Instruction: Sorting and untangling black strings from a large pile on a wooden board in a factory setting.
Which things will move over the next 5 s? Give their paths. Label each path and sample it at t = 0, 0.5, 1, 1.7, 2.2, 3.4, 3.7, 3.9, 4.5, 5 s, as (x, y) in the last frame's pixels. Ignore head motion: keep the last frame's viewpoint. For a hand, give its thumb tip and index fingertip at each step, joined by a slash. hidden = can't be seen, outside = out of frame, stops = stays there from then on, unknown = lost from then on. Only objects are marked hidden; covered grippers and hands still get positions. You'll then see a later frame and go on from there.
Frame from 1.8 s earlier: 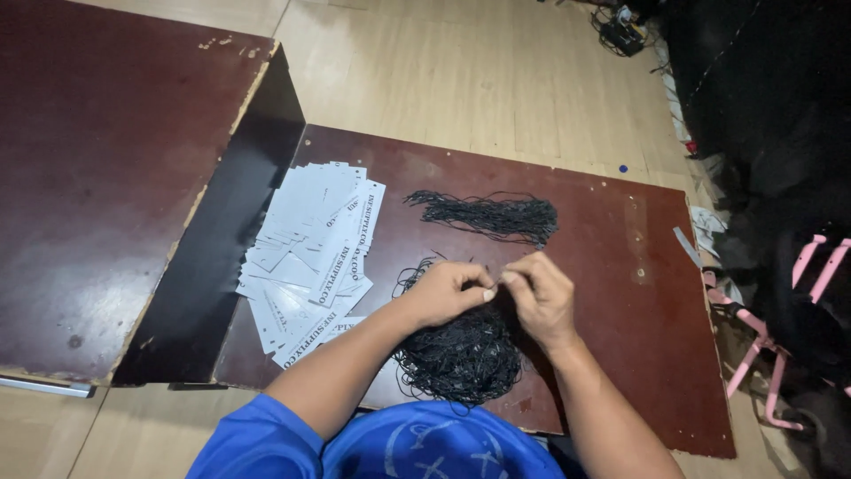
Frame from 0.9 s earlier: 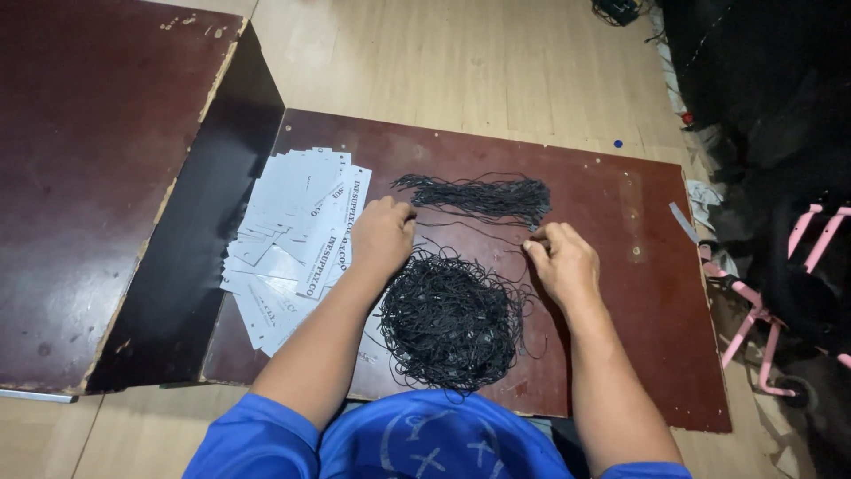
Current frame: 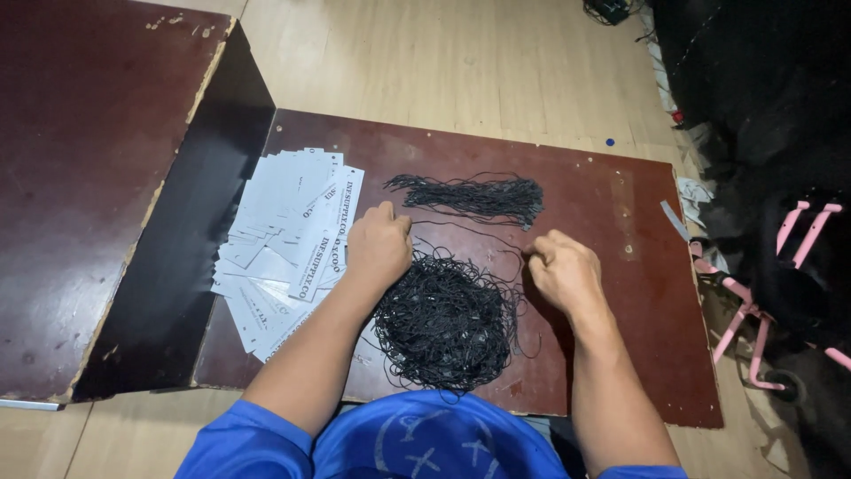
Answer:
left hand: (402, 231)/(401, 234) (402, 229)/(408, 213) (402, 226)/(401, 229) (411, 233)/(417, 222) (428, 274)/(432, 268) (460, 263)/(465, 240) (466, 279)/(471, 271) (460, 278)/(472, 274) (447, 286)/(455, 288) (445, 259)/(457, 231)
right hand: (535, 257)/(533, 257) (538, 256)/(528, 241) (534, 256)/(527, 239) (532, 253)/(528, 234) (467, 284)/(463, 279) (479, 280)/(481, 275) (479, 268)/(479, 269) (484, 269)/(485, 273) (488, 281)/(501, 274) (496, 272)/(500, 273)

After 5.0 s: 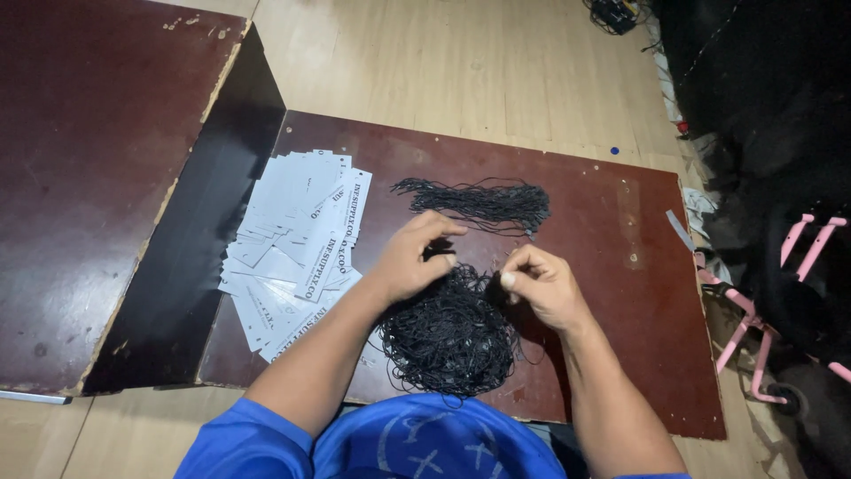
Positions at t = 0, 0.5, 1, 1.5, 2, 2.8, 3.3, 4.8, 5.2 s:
thin black string: (483, 277) (509, 267) (507, 273) (520, 268) (476, 272) (469, 242) (474, 241) stops
left hand: (451, 263)/(463, 236) (466, 279)/(470, 284) (499, 314)/(512, 290) (499, 301)/(507, 305) (457, 270)/(448, 270) (402, 228)/(406, 221) (413, 235)/(418, 239) (408, 234)/(414, 222) (412, 235)/(420, 218)
right hand: (501, 277)/(505, 278) (557, 243)/(562, 240) (516, 263)/(516, 259) (554, 243)/(556, 235) (493, 288)/(498, 281) (543, 252)/(539, 245) (548, 261)/(539, 254) (538, 261)/(532, 242) (537, 257)/(539, 243)

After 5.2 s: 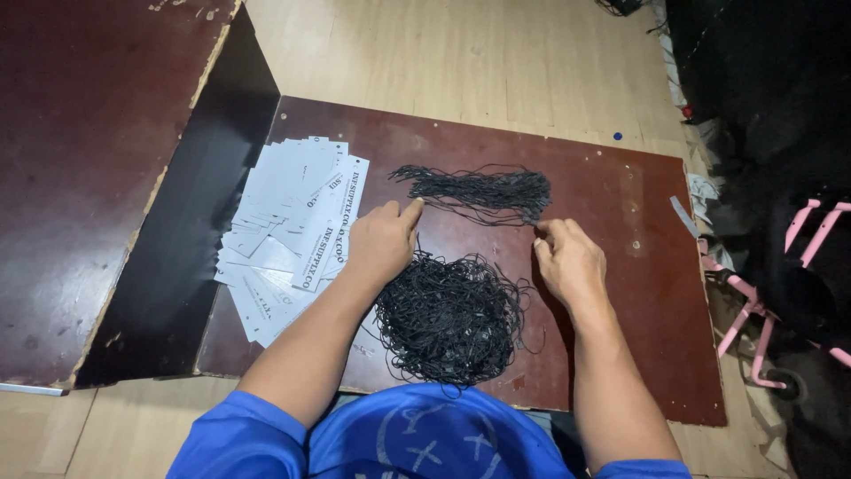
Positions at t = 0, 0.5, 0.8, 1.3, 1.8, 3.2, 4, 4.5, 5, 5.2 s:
thin black string: hidden hidden hidden hidden (486, 265) (472, 265) (473, 263) (488, 257) (488, 262) (509, 257)
left hand: (410, 223)/(418, 206) (412, 222)/(417, 205) (413, 223)/(417, 200) (432, 279)/(434, 261) (455, 245)/(457, 226) (468, 267)/(475, 262) (465, 266)/(475, 244) (459, 254)/(468, 250) (489, 275)/(488, 242) (488, 290)/(492, 296)
right hand: (537, 245)/(540, 230) (538, 244)/(537, 236) (538, 245)/(538, 232) (478, 285)/(479, 278) (496, 270)/(495, 255) (473, 268)/(476, 256) (478, 267)/(480, 262) (510, 256)/(517, 259) (494, 260)/(498, 260) (535, 231)/(541, 235)

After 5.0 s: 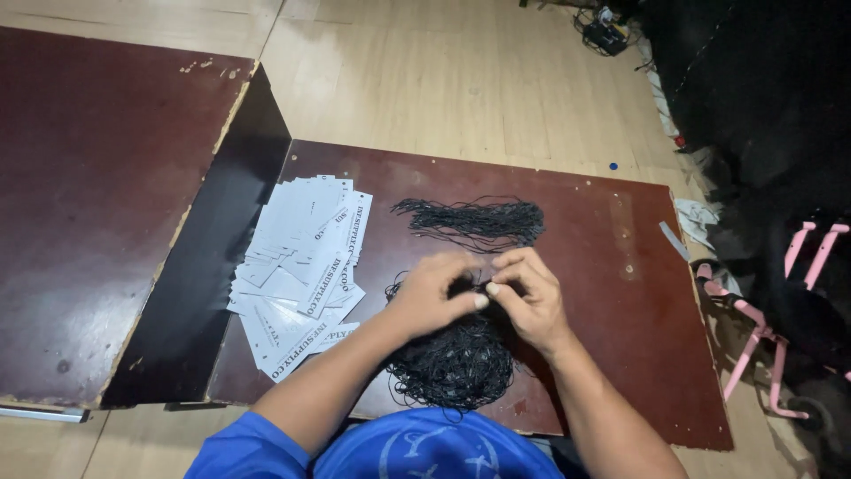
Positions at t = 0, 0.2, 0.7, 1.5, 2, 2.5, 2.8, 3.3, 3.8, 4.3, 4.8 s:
thin black string: (485, 286) (506, 281) (471, 261) stops
left hand: (487, 299)/(485, 268) (486, 313)/(490, 318) (423, 257)/(415, 253) (410, 254)/(411, 253) stops
right hand: (491, 284)/(495, 284) (529, 256)/(535, 260) (526, 269)/(527, 262) (530, 274)/(526, 265) (525, 272)/(524, 266) (523, 270)/(524, 265) (525, 269)/(523, 261) (527, 275)/(525, 270) (523, 278)/(522, 268) (522, 279)/(522, 267) (518, 280)/(523, 276)

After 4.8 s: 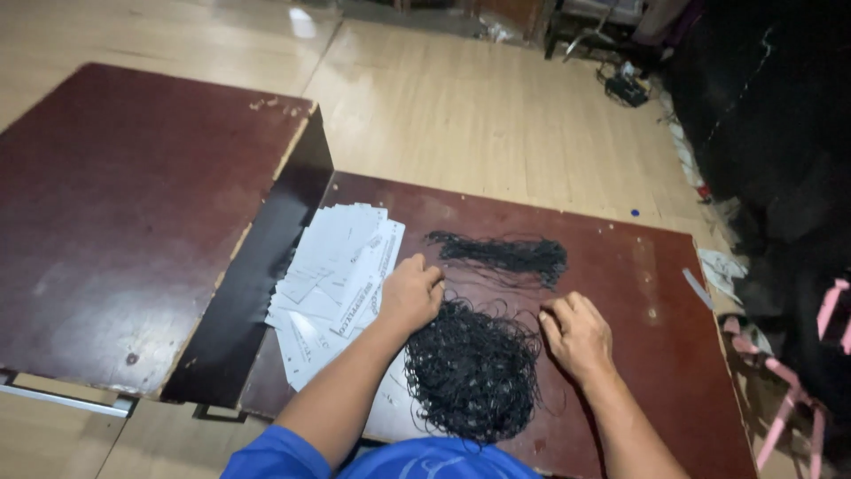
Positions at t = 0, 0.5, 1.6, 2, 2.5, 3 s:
left hand: (442, 284)/(435, 282) (441, 283)/(433, 282) (463, 296)/(459, 282) (446, 282)/(442, 266) (464, 284)/(466, 283) (483, 299)/(476, 281)
right hand: (541, 314)/(547, 311) (541, 315)/(544, 307) (538, 313)/(537, 298) (556, 312)/(593, 273) (531, 314)/(526, 300) (525, 314)/(524, 297)

